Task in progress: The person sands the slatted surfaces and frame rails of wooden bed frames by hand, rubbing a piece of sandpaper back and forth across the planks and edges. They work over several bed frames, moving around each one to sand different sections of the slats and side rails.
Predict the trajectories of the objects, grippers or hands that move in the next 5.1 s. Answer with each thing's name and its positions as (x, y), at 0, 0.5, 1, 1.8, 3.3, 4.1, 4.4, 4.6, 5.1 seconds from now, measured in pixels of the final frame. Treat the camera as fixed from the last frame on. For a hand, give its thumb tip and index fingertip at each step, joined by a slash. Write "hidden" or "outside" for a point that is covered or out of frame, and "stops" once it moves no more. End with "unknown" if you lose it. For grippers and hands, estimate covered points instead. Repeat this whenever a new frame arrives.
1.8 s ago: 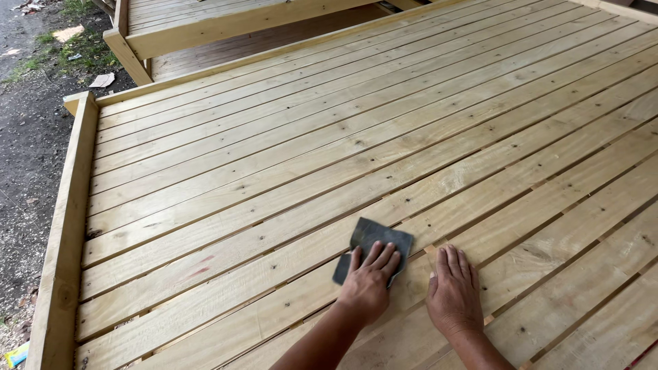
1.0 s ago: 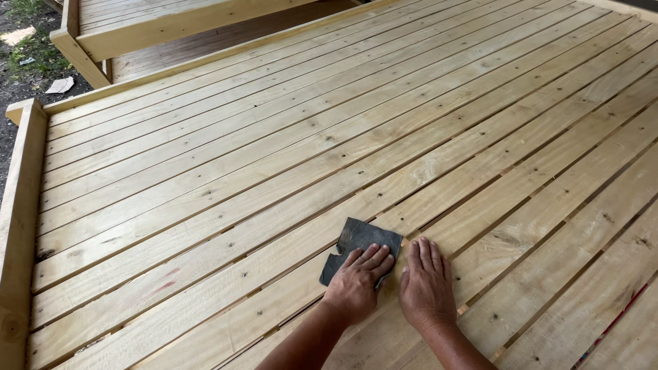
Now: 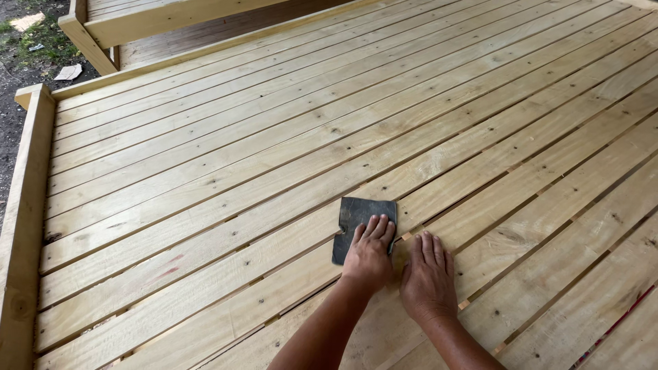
dark sandpaper sheet: (364, 228) (367, 218) (346, 212) (265, 301) (230, 300) (358, 233) (402, 211) (348, 239) (129, 366)
left hand: (396, 247)/(393, 217) (392, 234)/(391, 203) (367, 224)/(372, 198) (289, 326)/(295, 297) (242, 334)/(253, 317) (378, 249)/(389, 244) (422, 221)/(428, 220) (364, 259)/(377, 252) outside/(166, 366)
right hand: (409, 261)/(420, 234) (410, 261)/(419, 233) (409, 260)/(420, 233) (408, 252)/(417, 226) (389, 268)/(393, 238) (442, 275)/(460, 248) (441, 279)/(459, 252) (440, 274)/(459, 248) (424, 275)/(444, 244)

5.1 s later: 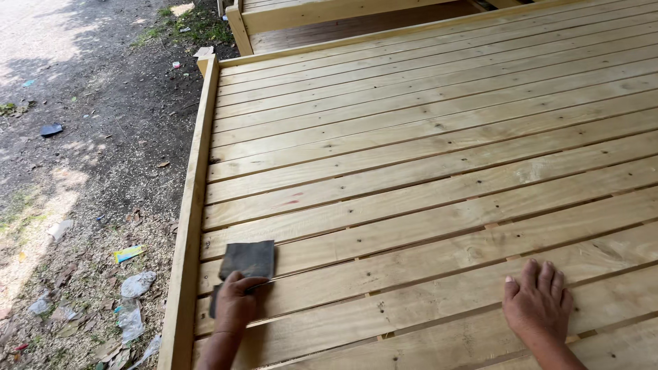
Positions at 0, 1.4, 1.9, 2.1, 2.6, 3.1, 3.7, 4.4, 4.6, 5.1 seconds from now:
dark sandpaper sheet: (245, 269) (295, 283) (261, 285) (391, 279) (230, 250) (250, 254) (250, 247) (226, 243) (232, 238) (242, 230)
left hand: (263, 288)/(267, 280) (325, 301)/(309, 273) (289, 293)/(274, 262) (398, 302)/(406, 272) (255, 259)/(243, 232) (270, 269)/(268, 239) (268, 264)/(267, 236) (245, 252)/(244, 235) (252, 251)/(252, 238) (248, 247)/(262, 247)
right hand: (503, 271)/(530, 249) (462, 288)/(479, 257) (460, 290)/(478, 260) (458, 294)/(474, 265) (463, 294)/(479, 263) (464, 292)/(482, 259) (425, 273)/(451, 244) (425, 273)/(446, 246) (426, 274)/(447, 246) (405, 260)/(428, 238)

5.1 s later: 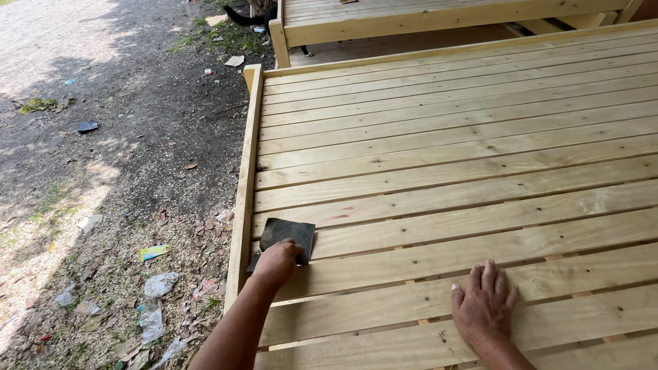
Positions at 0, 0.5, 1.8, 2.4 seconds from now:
dark sandpaper sheet: (285, 242) (327, 235) (343, 234) (272, 228)
left hand: (289, 260)/(303, 261) (346, 252)/(351, 254) (357, 255)/(366, 252) (293, 240)/(295, 235)

